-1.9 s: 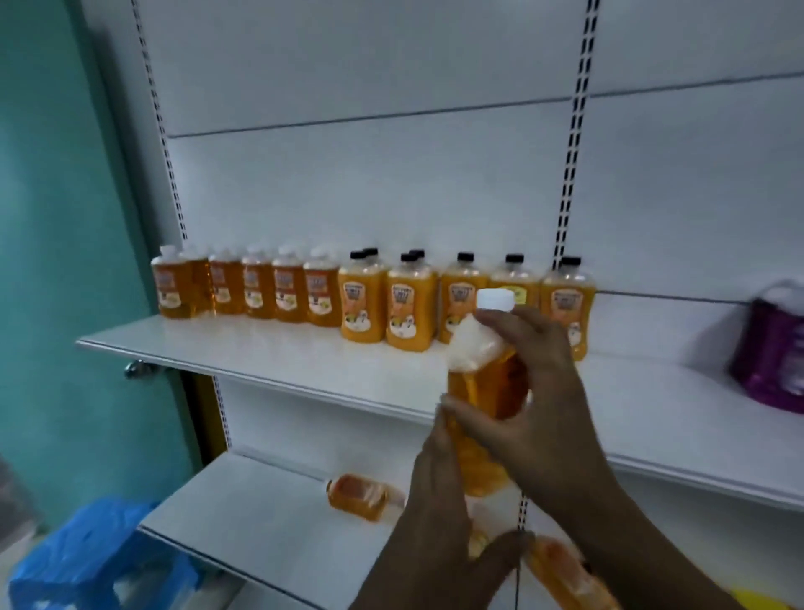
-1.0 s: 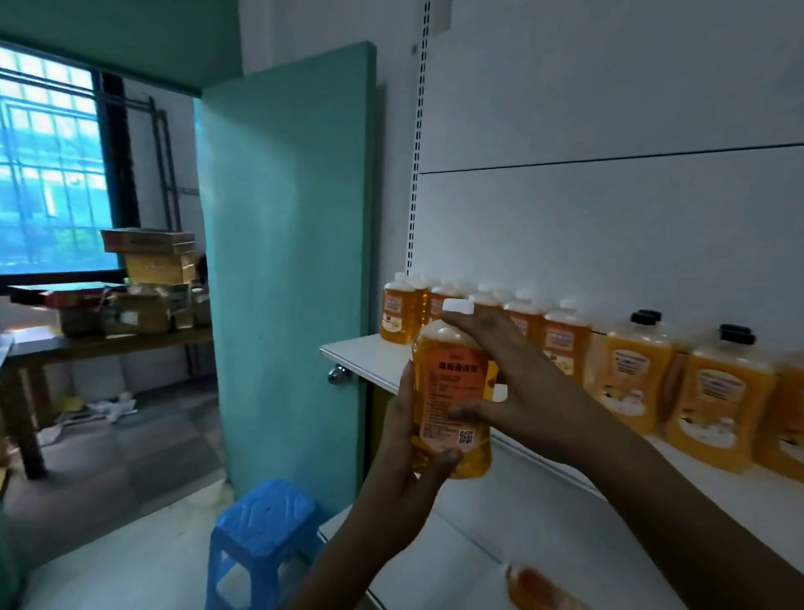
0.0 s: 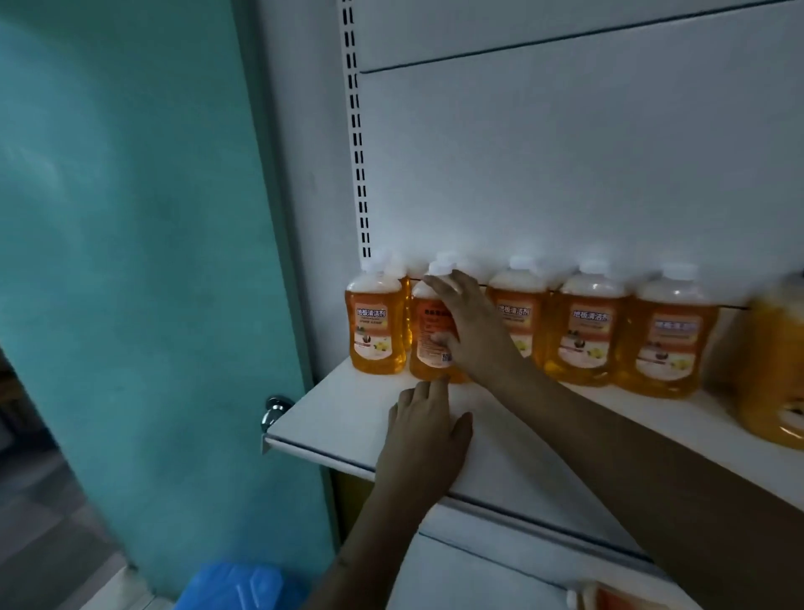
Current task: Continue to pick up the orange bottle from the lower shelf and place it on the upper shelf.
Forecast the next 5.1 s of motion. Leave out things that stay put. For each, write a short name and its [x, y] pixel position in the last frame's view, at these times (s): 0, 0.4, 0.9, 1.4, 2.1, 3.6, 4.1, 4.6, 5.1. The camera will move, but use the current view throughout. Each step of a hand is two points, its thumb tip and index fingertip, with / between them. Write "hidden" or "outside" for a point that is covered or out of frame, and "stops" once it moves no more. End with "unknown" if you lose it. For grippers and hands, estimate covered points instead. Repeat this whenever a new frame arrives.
orange bottle with white cap: [609, 599] [609, 599] [609, 599] outside outside [554, 413] [517, 367] [507, 333] [510, 340]
left hand: [470, 405]/[454, 372] [424, 538]/[435, 487] outside outside/[586, 591] outside [496, 399]/[523, 313] [496, 434]/[497, 377] [466, 409]/[483, 394] outside
right hand: [436, 335]/[430, 274] [469, 419]/[481, 352] outside outside outside [498, 461]/[612, 323] [485, 394]/[554, 312] [468, 355]/[553, 280] outside

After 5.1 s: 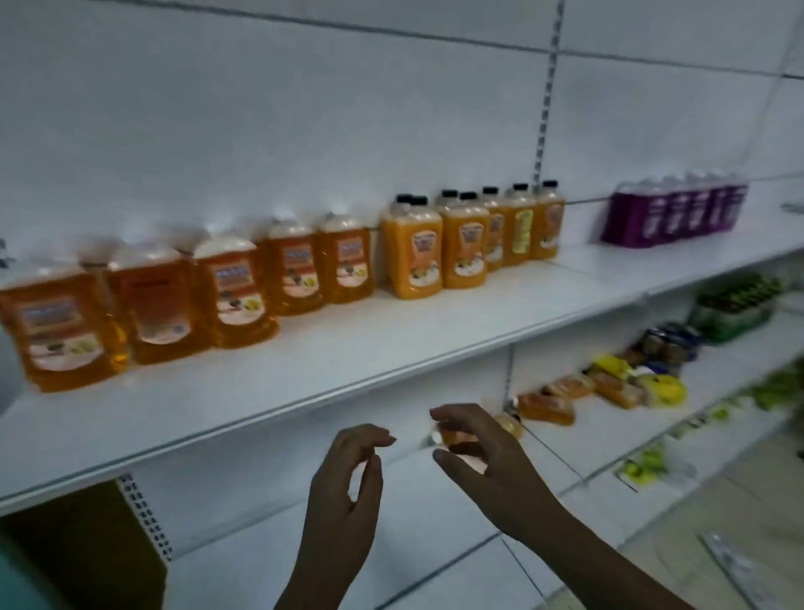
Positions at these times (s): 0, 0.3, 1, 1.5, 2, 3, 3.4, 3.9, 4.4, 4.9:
orange bottle with black cap: [505, 428] [505, 428] [540, 427] [567, 426] [641, 381] [525, 246] [502, 240] stops
left hand: [375, 455]/[399, 438] [449, 492]/[462, 471] unknown
right hand: [436, 451]/[431, 415] [524, 492]/[521, 469] unknown

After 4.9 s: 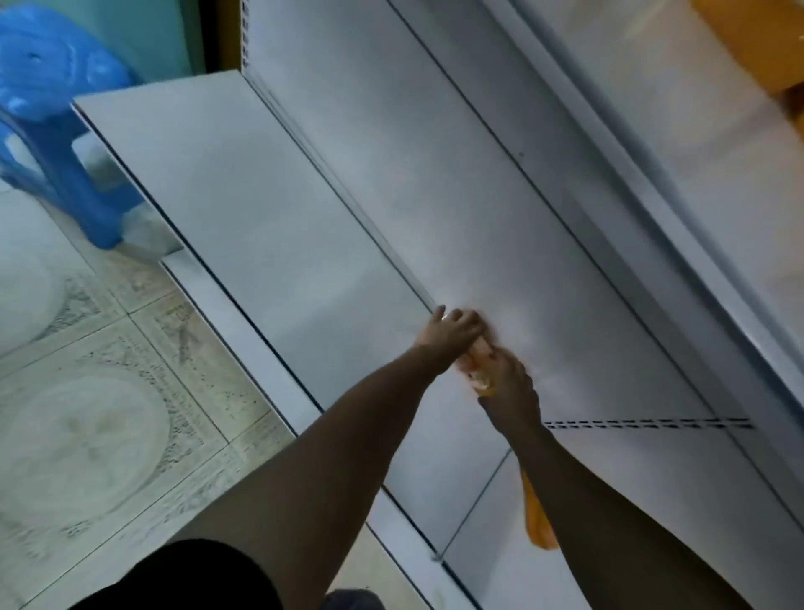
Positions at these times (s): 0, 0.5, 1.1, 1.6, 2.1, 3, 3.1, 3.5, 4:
orange bottle with white cap: [477, 358] [424, 440] outside hidden hidden outside outside outside outside
left hand: [446, 350]/[478, 322] [436, 429]/[443, 406] unknown
right hand: [472, 394]/[492, 346] [431, 468]/[446, 434] unknown

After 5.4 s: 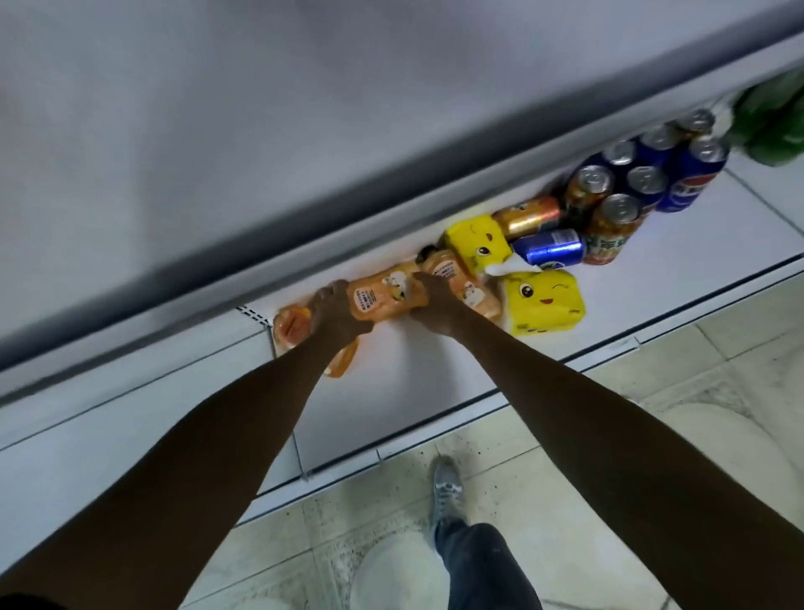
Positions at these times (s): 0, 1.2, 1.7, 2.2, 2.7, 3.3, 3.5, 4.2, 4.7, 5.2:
orange bottle with black cap: [383, 293] hidden hidden outside outside outside stops
orange bottle with black cap: [461, 283] [461, 283] [461, 283] [461, 283] [461, 283] [461, 283] [461, 283] [450, 294] [451, 328] [248, 549]

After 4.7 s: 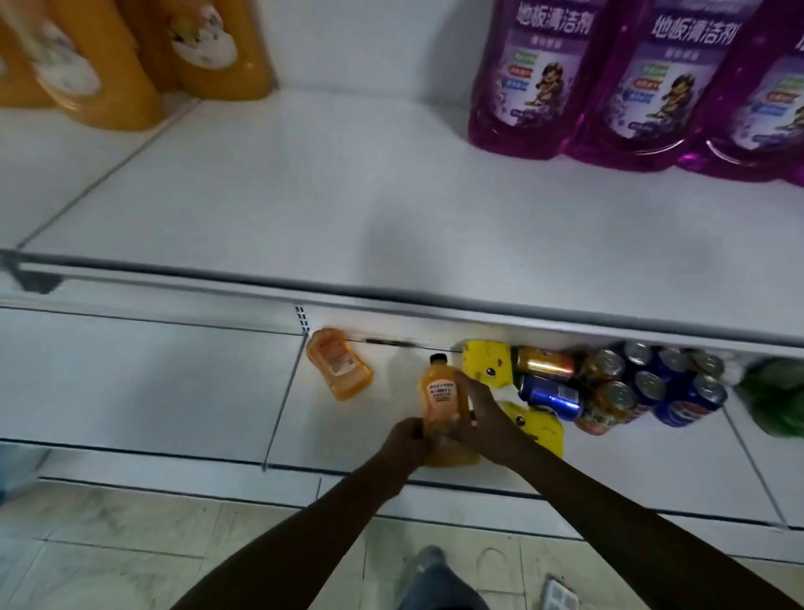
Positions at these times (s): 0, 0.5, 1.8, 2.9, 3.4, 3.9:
orange bottle with black cap: [445, 413] [225, 478] [85, 15] outside stops
left hand: [442, 435]/[443, 436] [167, 548]/[170, 444] [80, 170]/outside [95, 547]/[80, 508] [273, 465]/[267, 440] [328, 370]/[318, 372]
right hand: [438, 426]/[454, 373] [178, 554]/[217, 403] outside [256, 549]/[238, 487] [339, 422]/[337, 396] [331, 366]/[337, 342]

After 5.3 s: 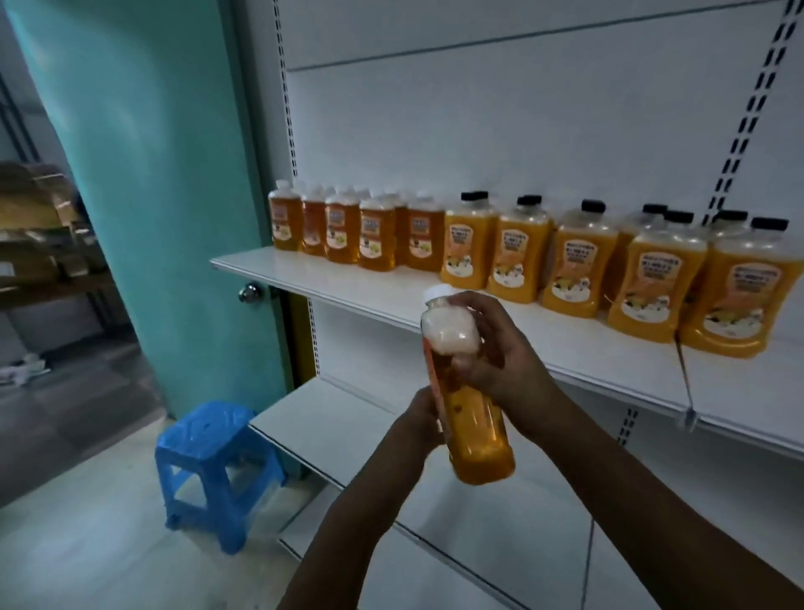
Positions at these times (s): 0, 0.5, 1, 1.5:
orange bottle with white cap: [465, 387] [387, 273] [417, 264] [428, 247]
left hand: [465, 416]/[467, 371] [382, 309]/[371, 267] [391, 280]/[396, 251] [386, 275]/[391, 262]
right hand: [444, 364]/[446, 302] [365, 254]/[360, 206] [378, 259]/[378, 208] [397, 246]/[396, 201]

